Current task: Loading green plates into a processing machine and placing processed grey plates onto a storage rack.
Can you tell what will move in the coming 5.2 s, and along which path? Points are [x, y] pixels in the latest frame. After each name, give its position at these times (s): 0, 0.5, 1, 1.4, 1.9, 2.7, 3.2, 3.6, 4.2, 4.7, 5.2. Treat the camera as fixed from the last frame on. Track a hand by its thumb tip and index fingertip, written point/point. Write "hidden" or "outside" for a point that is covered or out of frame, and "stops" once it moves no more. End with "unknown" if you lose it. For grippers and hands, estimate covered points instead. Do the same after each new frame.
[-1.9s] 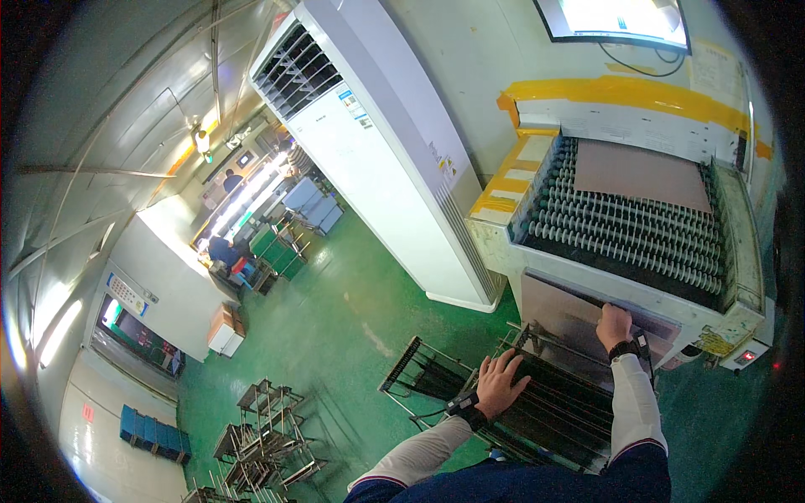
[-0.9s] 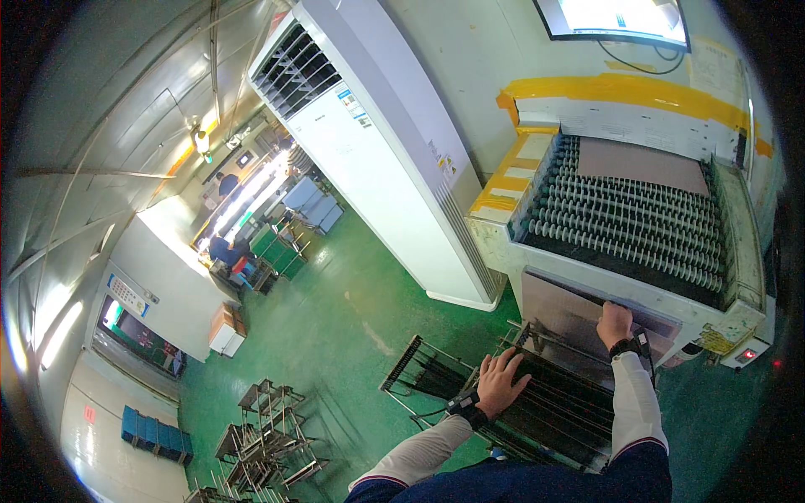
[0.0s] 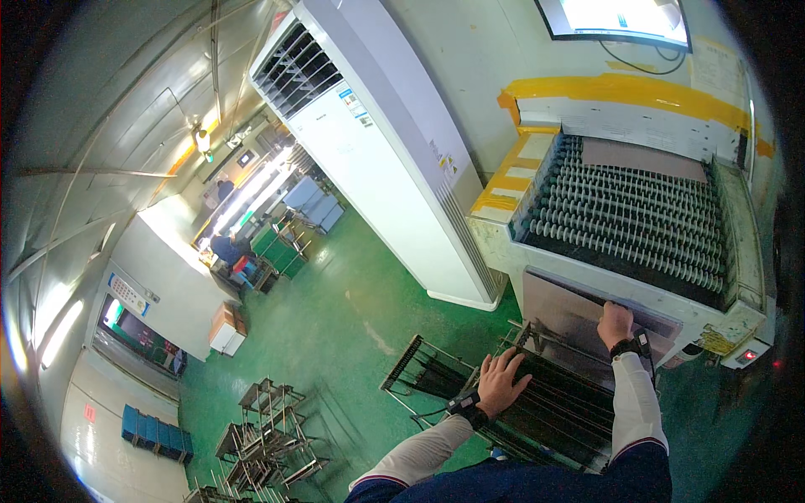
pinkish-grey plate: [581, 326] [581, 325] [576, 343] [567, 307] [598, 234] [624, 209] [612, 187] stops
pinkish-grey plate: hidden hidden hidden hidden [588, 324] [588, 324] [588, 324] [588, 324] [583, 326] [585, 316] [629, 218]
right hand: [603, 319]/[607, 314] [603, 319]/[607, 314] [601, 324]/[606, 322] [646, 278]/[657, 274] [670, 260]/[669, 253] [643, 250]/[637, 251] [620, 251]/[612, 253] [596, 310]/[599, 296] [594, 321]/[595, 313] [603, 310]/[610, 305] [694, 251]/[696, 248]

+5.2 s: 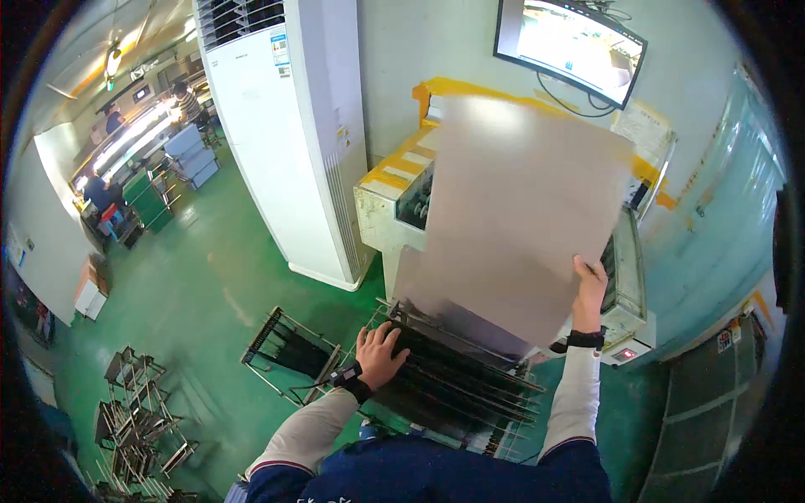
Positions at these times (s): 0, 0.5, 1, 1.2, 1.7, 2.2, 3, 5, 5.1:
pinkish-grey plate: [522, 216] [527, 255] [522, 249] [523, 242] [528, 228] [561, 170] stops
right hand: [577, 257]/[579, 256] [537, 299]/[539, 298] [518, 295]/[516, 299] [519, 290]/[516, 294] [518, 285]/[516, 289] [508, 282]/[502, 286] [484, 317]/[486, 311] [476, 309]/[482, 305] [476, 309]/[482, 305]

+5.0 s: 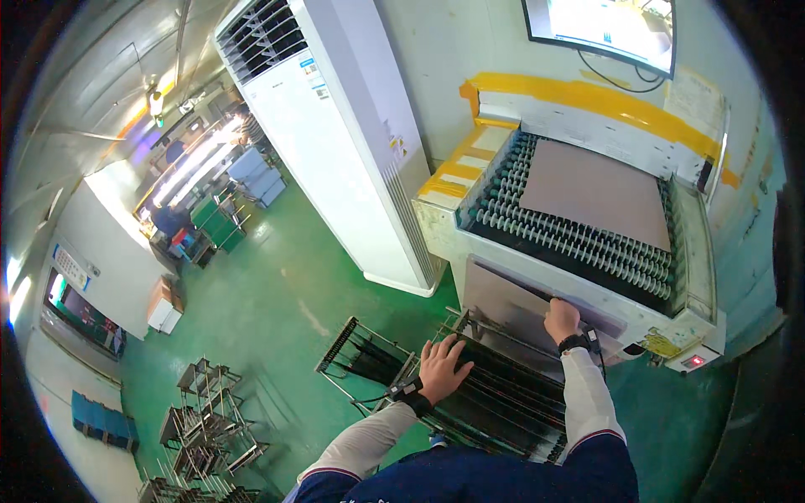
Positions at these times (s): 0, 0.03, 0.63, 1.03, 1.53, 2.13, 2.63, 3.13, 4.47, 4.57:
pinkish-grey plate: [531, 316] [531, 316] [530, 316] [530, 316] [529, 316] [530, 316] [530, 316] [531, 316] [594, 201] [583, 210]
right hand: [546, 315]/[553, 311] [546, 315]/[553, 310] [547, 314]/[553, 310] [547, 314]/[553, 310] [548, 314]/[553, 310] [548, 314]/[552, 310] [547, 314]/[552, 310] [547, 314]/[552, 310] [647, 262]/[649, 258] [626, 272]/[627, 266]

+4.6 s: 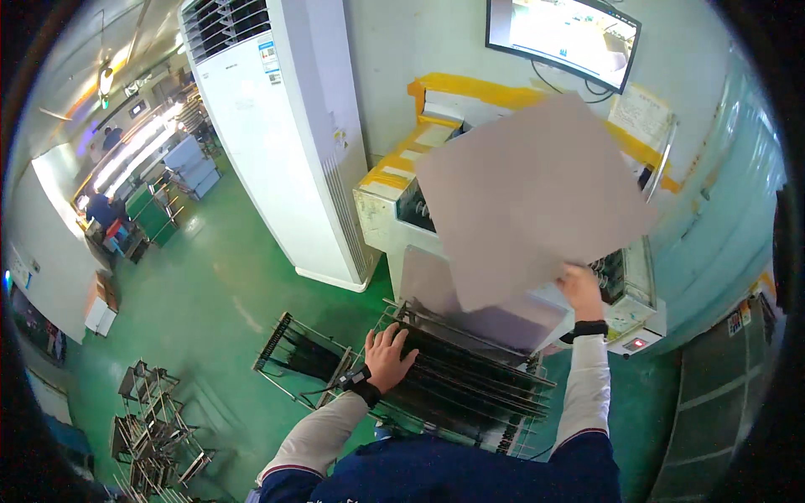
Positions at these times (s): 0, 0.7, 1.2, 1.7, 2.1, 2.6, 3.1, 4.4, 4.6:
pinkish-grey plate: [531, 197] [540, 204] [552, 184] stops
pinkish-grey plate: [470, 317] [470, 317] [470, 317] [470, 317] [471, 308] [470, 304] [473, 282] [528, 252] [530, 247]
right hand: [564, 263]/[564, 257] [528, 249]/[521, 250] [492, 277]/[492, 277] [486, 306]/[488, 293] [480, 300]/[481, 298] [482, 301]/[485, 300] [509, 280]/[518, 278] [517, 301]/[510, 304] [518, 292]/[510, 296]

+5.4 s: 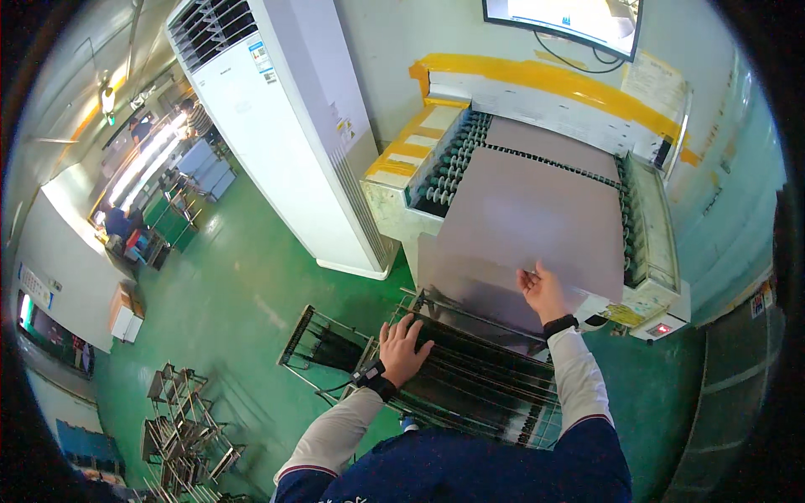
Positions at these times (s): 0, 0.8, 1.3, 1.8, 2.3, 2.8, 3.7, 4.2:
pinkish-grey plate: [535, 221] [555, 148] stops
right hand: [538, 261]/[531, 266] [506, 289]/[511, 274] [506, 295]/[508, 286] stops

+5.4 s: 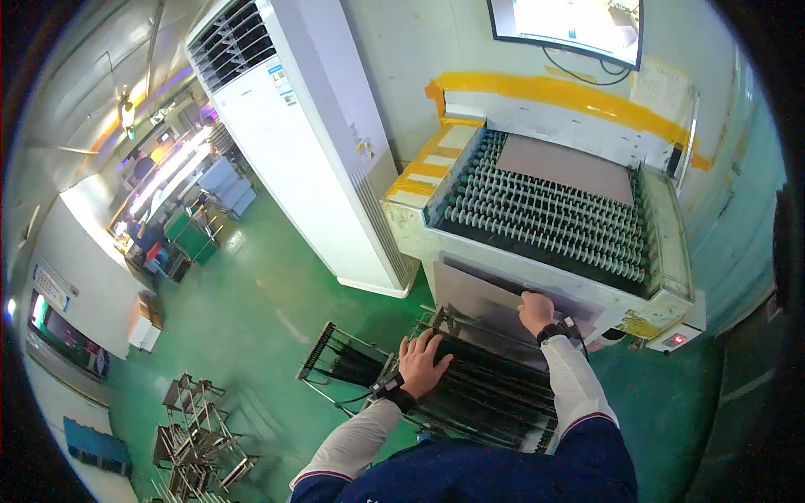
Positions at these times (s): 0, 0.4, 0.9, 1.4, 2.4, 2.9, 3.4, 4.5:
pinkish-grey plate: [503, 311] [515, 270] [567, 202] [550, 229] [555, 203] stops
right hand: [519, 309]/[525, 305] [573, 271]/[586, 269] [599, 273]/[598, 268] [557, 267]/[557, 270] [526, 281]/[527, 278] [521, 310]/[519, 298] [516, 304]/[518, 301] [514, 304]/[519, 301]

